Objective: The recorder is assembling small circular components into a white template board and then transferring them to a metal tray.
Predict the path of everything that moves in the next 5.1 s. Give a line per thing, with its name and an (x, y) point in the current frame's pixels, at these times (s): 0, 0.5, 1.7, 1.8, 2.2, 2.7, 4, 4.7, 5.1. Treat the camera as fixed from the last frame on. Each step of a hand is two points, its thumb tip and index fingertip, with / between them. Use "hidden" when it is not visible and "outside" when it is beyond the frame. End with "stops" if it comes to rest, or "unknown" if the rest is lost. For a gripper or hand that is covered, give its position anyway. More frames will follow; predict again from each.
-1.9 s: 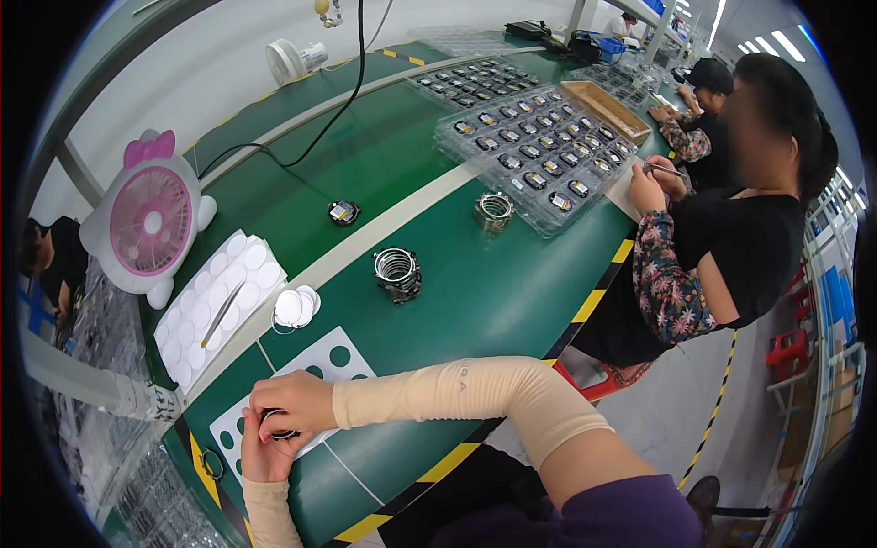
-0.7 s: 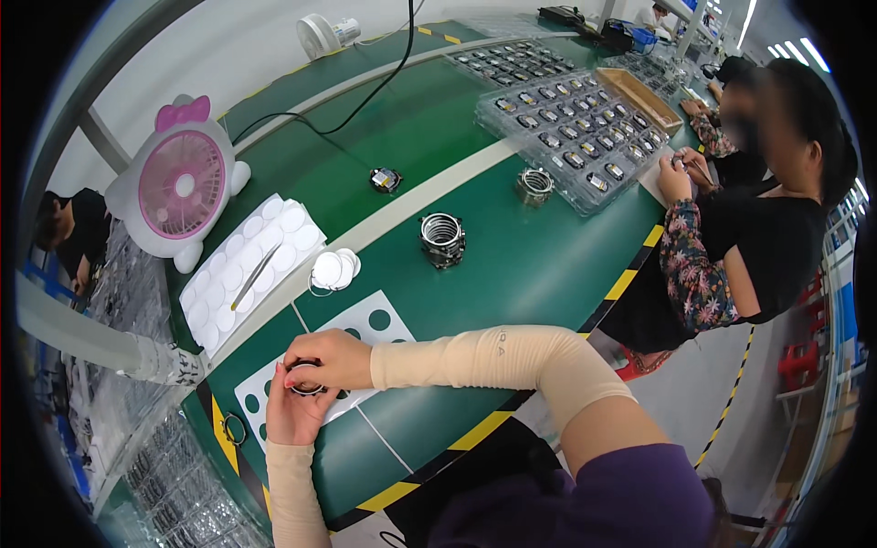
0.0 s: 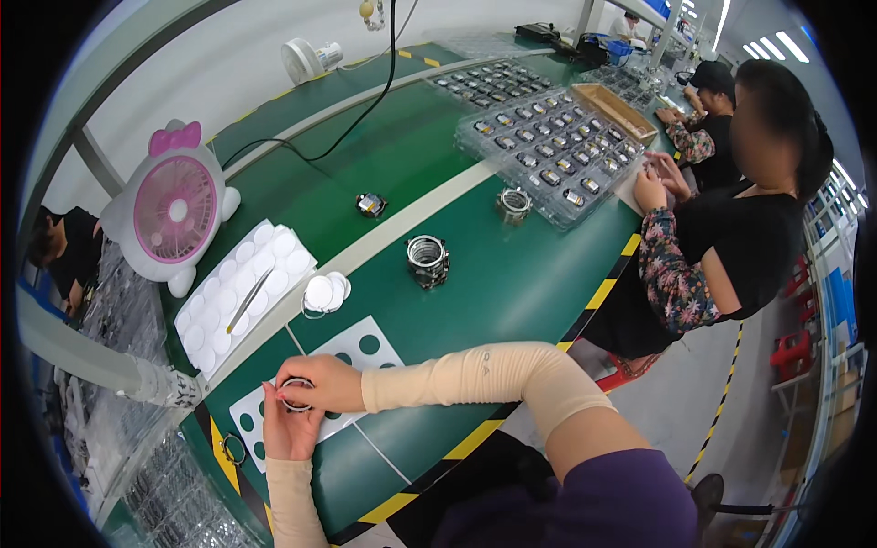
metal watch case ring: (297, 395) (291, 385) (421, 255) stops
white backing sheet with holes: (322, 384) (322, 384) (322, 384) (324, 393) (333, 377) (295, 384) (354, 440) (359, 399) (350, 396)
bunch of white paper discs: (325, 292) (325, 292) (325, 292) (325, 292) (325, 292) (325, 292) (316, 286) (337, 294) (345, 297)
left hand: (259, 386)/(289, 377) (266, 386)/(292, 370) (256, 391)/(247, 378) (237, 392)/(223, 381) (271, 424)/(241, 414) (257, 439)/(250, 432) (259, 451)/(235, 417) (278, 455)/(258, 425) (282, 453)/(266, 429)
right hand: (285, 393)/(283, 386) (297, 372)/(282, 356) (371, 356)/(344, 308) (335, 405)/(299, 364) (337, 401)/(319, 382) (324, 365)/(302, 344) (309, 277)/(296, 248) (322, 272)/(313, 257) (349, 301)/(328, 281)

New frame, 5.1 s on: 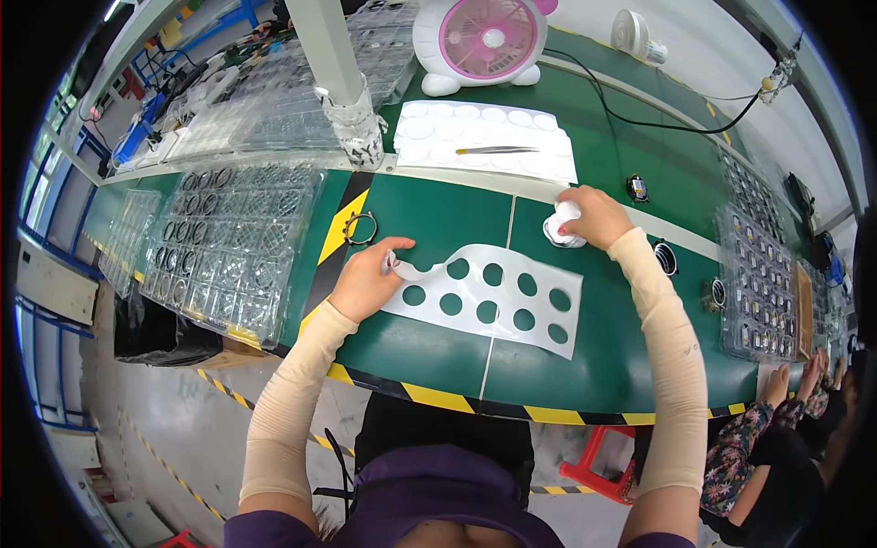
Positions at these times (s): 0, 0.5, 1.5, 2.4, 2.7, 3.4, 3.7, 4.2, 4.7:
white backing sheet with holes: (482, 292) (481, 288) (484, 290) (482, 292) (484, 290) (473, 290) (422, 295) (263, 339) (113, 361)
bunch of white paper discs: (565, 226) (569, 226) (565, 230) (573, 219) (577, 220) (476, 300) (440, 258) (257, 322) hidden
left hand: (398, 274)/(408, 245) (400, 274)/(410, 249) (398, 277)/(413, 250) (395, 278)/(413, 250) (399, 278)/(413, 250) (406, 268)/(415, 245) (386, 280)/(404, 234) (261, 327)/(256, 302) (128, 332)/(130, 357)
right hand: (567, 231)/(565, 203) (582, 239)/(560, 210) (574, 242)/(560, 221) (586, 232)/(568, 199) (586, 231)/(575, 202) (479, 322)/(481, 285) (438, 275)/(444, 234) (347, 349)/(313, 308) (430, 403)/(408, 391)

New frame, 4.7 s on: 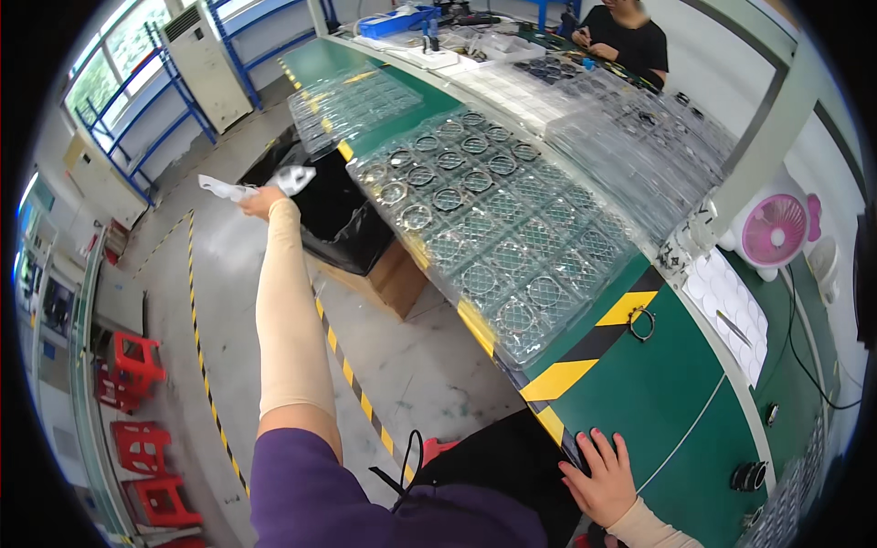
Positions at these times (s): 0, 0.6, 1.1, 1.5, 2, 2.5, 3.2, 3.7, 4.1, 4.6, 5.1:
metal tweezers: (733, 327) (733, 327) (733, 327) (733, 327) (733, 327) (736, 319) (741, 281) (755, 290) (761, 288) (743, 326) (759, 339)
sheet of round white stickers: (725, 315) (725, 315) (725, 315) (725, 315) (725, 315) (725, 315) (727, 306) (725, 305) (731, 313) (729, 347) (707, 404)
round white sticker: hidden hidden hidden hidden hidden hidden (769, 338) (763, 335) (769, 339) (755, 384) (727, 449)
left hand: (295, 181)/(276, 201) (308, 132)/(295, 127) unknown
right hand: (577, 484)/(575, 467) (567, 482)/(567, 469) (577, 475)/(585, 464) (647, 435)/(653, 428) (740, 362)/(749, 354) (746, 355)/(752, 352) (750, 354)/(771, 349) (756, 353)/(755, 358) (761, 358)/(764, 359) (743, 398)/(743, 390) (711, 458)/(719, 430)

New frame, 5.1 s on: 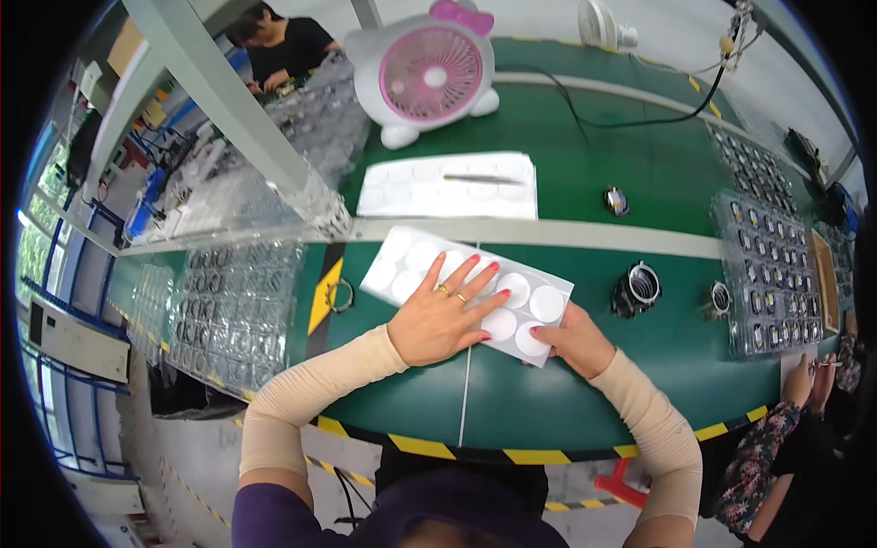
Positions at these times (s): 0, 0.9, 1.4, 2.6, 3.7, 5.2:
sheet of round white stickers: (466, 293) (456, 335) stops
metal watch case ring: (338, 295) (338, 295) (338, 295) (484, 288) (466, 269) (464, 271)
round white sticker: (547, 303) (541, 321) (562, 308) (514, 259) (478, 262) (481, 269)
left hand: (483, 337)/(509, 297) (499, 365)/(494, 305) (501, 362)/(495, 304) (475, 285)/(491, 277) (445, 241)/(487, 252) (456, 243)/(480, 252)
right hand: (535, 327)/(527, 290) (546, 337)/(535, 287) (556, 324)/(555, 313) (516, 264)/(513, 257) (480, 259)/(480, 257) (482, 267)/(495, 257)

